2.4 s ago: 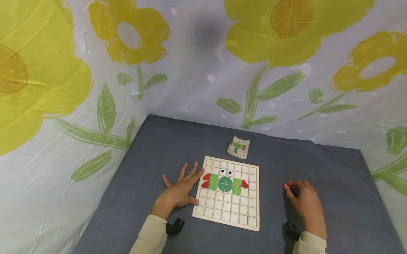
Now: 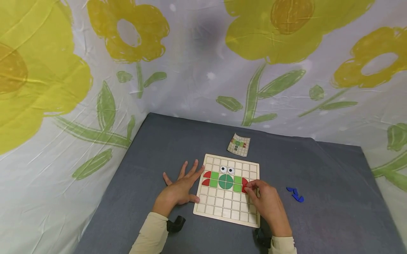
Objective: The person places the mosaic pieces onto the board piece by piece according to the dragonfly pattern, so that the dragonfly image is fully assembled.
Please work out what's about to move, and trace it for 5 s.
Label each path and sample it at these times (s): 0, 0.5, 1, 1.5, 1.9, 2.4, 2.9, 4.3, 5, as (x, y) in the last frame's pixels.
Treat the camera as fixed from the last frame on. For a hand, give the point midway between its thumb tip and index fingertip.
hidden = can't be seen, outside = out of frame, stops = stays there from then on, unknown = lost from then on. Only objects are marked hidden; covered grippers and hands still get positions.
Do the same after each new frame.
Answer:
blue semicircle mosaic piece: (295, 191) (295, 191) (295, 191) (295, 191) (295, 191) (296, 191) (294, 190) (263, 185) (231, 189)
right hand: (241, 187) (240, 187) (240, 188) (252, 184) (281, 185) (293, 190) (290, 191) (258, 185) (227, 190)

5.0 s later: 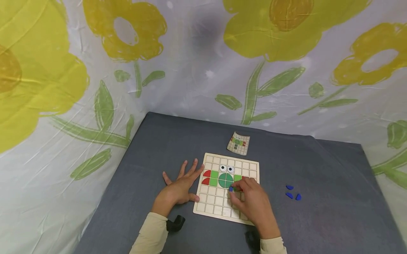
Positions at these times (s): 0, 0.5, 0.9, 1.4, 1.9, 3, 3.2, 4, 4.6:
blue semicircle mosaic piece: (231, 188) (222, 192) stops
blue semicircle mosaic piece: (289, 195) (289, 195) (289, 195) (289, 195) (289, 195) (289, 195) (288, 195) (287, 195) (265, 189)
right hand: (227, 189) (218, 191) (216, 192) (216, 192) (218, 192) (286, 191) (285, 193) (282, 194) (260, 187)

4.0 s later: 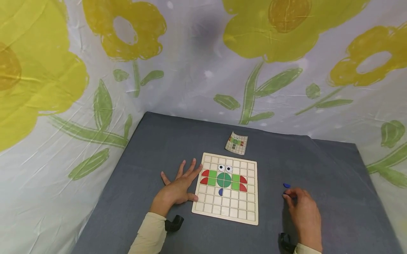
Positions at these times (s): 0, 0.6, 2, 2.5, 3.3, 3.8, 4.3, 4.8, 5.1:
blue semicircle mosaic piece: (285, 193) (263, 188) (224, 192) stops
right hand: (279, 193) (258, 186) (220, 191) (220, 191) (220, 191) (223, 188) (255, 182) (279, 183) (281, 184)

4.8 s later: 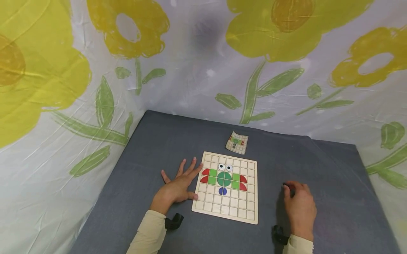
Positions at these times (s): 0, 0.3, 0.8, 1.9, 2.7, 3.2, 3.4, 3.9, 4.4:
blue semicircle mosaic piece: (286, 185) (285, 184) (285, 185) (253, 180) (221, 190) (219, 196) stops
right hand: (279, 183) (281, 183) (281, 186) (247, 180) (217, 191) (213, 196) stops

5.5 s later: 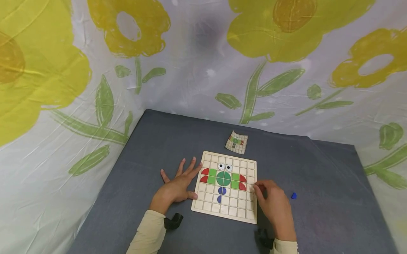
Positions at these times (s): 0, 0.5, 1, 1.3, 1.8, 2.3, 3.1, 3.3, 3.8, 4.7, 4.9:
blue semicircle mosaic piece: (294, 195) (294, 195) (295, 195) (295, 195) (290, 197) (273, 192) (261, 181) (261, 181) (252, 185) (223, 197) (223, 198)
right hand: (248, 185) (273, 184) (289, 190) (288, 194) (283, 196) (271, 195) (256, 180) (255, 180) (245, 185) (221, 199) (220, 199)

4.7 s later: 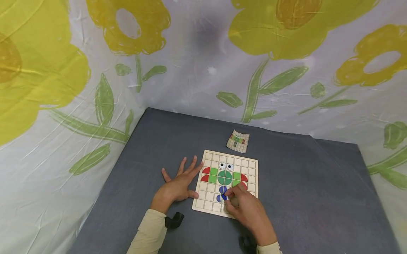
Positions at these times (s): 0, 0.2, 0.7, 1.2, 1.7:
right hand: (222, 198) (221, 198) (219, 199) (219, 199) (210, 198)

